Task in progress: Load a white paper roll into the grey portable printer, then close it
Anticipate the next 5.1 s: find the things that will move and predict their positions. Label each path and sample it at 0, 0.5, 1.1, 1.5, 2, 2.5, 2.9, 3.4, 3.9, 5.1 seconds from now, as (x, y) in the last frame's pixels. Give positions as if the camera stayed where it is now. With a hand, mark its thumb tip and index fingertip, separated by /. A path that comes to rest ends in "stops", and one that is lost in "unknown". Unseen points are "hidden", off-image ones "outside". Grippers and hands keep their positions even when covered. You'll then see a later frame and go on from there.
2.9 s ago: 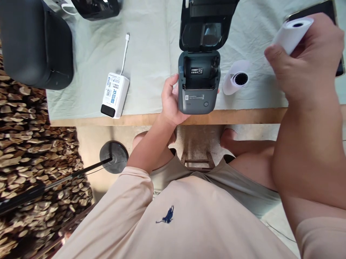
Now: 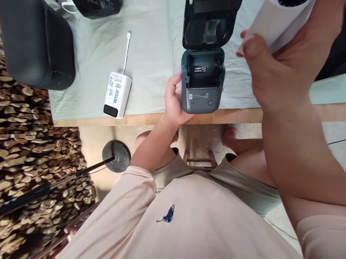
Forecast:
grey portable printer: (202, 78) (203, 81) (202, 78) (205, 71) (208, 73) (212, 75) (212, 73) (212, 73) (209, 76) (213, 76)
white paper roll with wide black core: (277, 22) (212, 65) (203, 73) (204, 70) (208, 76) (212, 79) (211, 79) (210, 94) (206, 98) (210, 78)
left hand: (173, 69)/(208, 66) (179, 72)/(203, 67) (175, 69)/(204, 68) (185, 72)/(195, 70) (203, 81)/(197, 69) (207, 96)/(197, 65) (208, 95)/(199, 66) (203, 82)/(197, 56) (187, 78)/(204, 72) (179, 71)/(201, 70)
right hand: (231, 48)/outside (216, 76)/(207, 55) (210, 70)/(201, 74) (205, 79)/(201, 89) (240, 56)/(221, 71) (234, 35)/outside (230, 63)/(227, 44) (222, 75)/(225, 40) (214, 84)/(221, 42) (239, 56)/(238, 25)

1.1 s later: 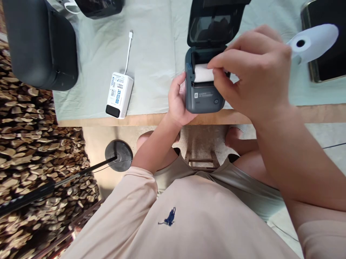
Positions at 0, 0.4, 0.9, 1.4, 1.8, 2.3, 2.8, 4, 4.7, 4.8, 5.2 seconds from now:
grey portable printer: (205, 78) (208, 71) (212, 72) (216, 74) (216, 72) (216, 72) (213, 75) (217, 75) (217, 76) (218, 77) (213, 75)
white paper roll with wide black core: (207, 73) (208, 69) (212, 75) (216, 78) (215, 79) (214, 94) (209, 98) (214, 78) (220, 74) (222, 77) (272, 38)
left hand: (178, 68)/(207, 67) (187, 71)/(198, 69) (206, 81)/(200, 68) (211, 96)/(201, 64) (212, 95)/(202, 65) (206, 82)/(200, 55) (190, 77)/(207, 71) (181, 70)/(204, 70) (193, 72)/(211, 69) (199, 72)/(212, 69) (183, 70)/(204, 66)
right hand: (214, 69)/(205, 73) (209, 78)/(204, 89) (247, 54)/(225, 70) (241, 32)/outside (235, 61)/(232, 42) (227, 75)/(230, 38) (218, 84)/(226, 40) (246, 54)/(245, 21) (222, 76)/(214, 65) (223, 81)/(217, 66) (260, 43)/(250, 34)

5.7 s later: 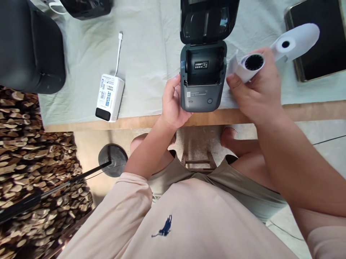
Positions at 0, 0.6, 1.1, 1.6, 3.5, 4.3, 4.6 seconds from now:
grey portable printer: (203, 74) (203, 73) (202, 74) (204, 73) (204, 75) (208, 75) (212, 77)
white paper roll with narrow core: (282, 48) (282, 48) (284, 47) (253, 35) (203, 73) (208, 77) (211, 80)
white paper roll with wide black core: (247, 68) (240, 77) (240, 77) (240, 77) hidden hidden hidden
left hand: (173, 69)/(195, 71) (172, 68)/(195, 72) (176, 67)/(196, 67) (181, 68)/(196, 70) (185, 64)/(197, 75) (204, 88)/(198, 78) (206, 100)/(197, 76)
right hand: (220, 79)/(238, 68) (262, 75)/(308, 34) (254, 55)/(294, 35) (248, 52)/(250, 14) (205, 92)/(199, 90) (239, 59)/(237, 26) (243, 4)/outside

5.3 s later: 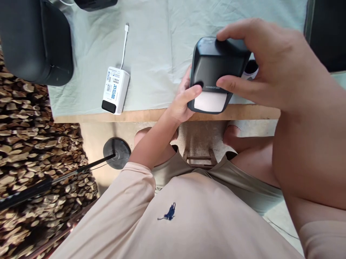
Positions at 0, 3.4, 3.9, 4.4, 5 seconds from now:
white paper roll with narrow core: (210, 101) (286, 39) (288, 40) stops
white paper roll with wide black core: (246, 70) (246, 70) (246, 70) (250, 74) (244, 53)
left hand: (203, 78)/(203, 72) (186, 67)/(209, 68) (187, 65)/(209, 68) (197, 64)/(209, 67) (199, 67)/(206, 71)
right hand: (214, 87)/(211, 47) (271, 62)/(286, 15) (266, 72)/(299, 22) (241, 82)/(251, 66) (231, 74)/(240, 47)

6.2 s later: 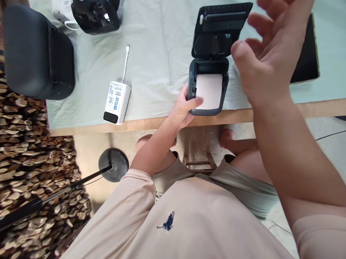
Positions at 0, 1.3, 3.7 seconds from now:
white paper roll with wide black core: (209, 86) (206, 104) (305, 31)
left hand: (206, 96)/(201, 84) (191, 81)/(201, 79) (190, 78)/(201, 73)
right hand: (233, 59)/(254, 4) (210, 89)/(215, 55) (277, 59)/(306, 26)

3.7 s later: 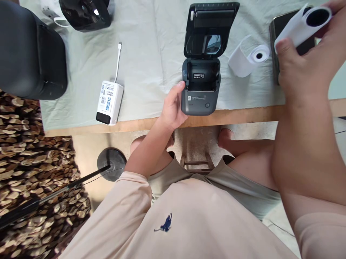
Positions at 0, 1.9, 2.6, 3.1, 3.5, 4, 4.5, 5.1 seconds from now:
white paper roll with narrow core: (257, 56) hidden (245, 35) (207, 65) (208, 73) (204, 81) (195, 76) (201, 77)
white paper roll with wide black core: (303, 27) (272, 51) stops
left hand: (183, 78)/(195, 72) (178, 80)/(194, 81) (180, 78)/(198, 74) (178, 78)/(197, 80) (183, 81)/(197, 81) (181, 78)/(194, 73) (192, 82)/(192, 85) (194, 85)/(196, 81)

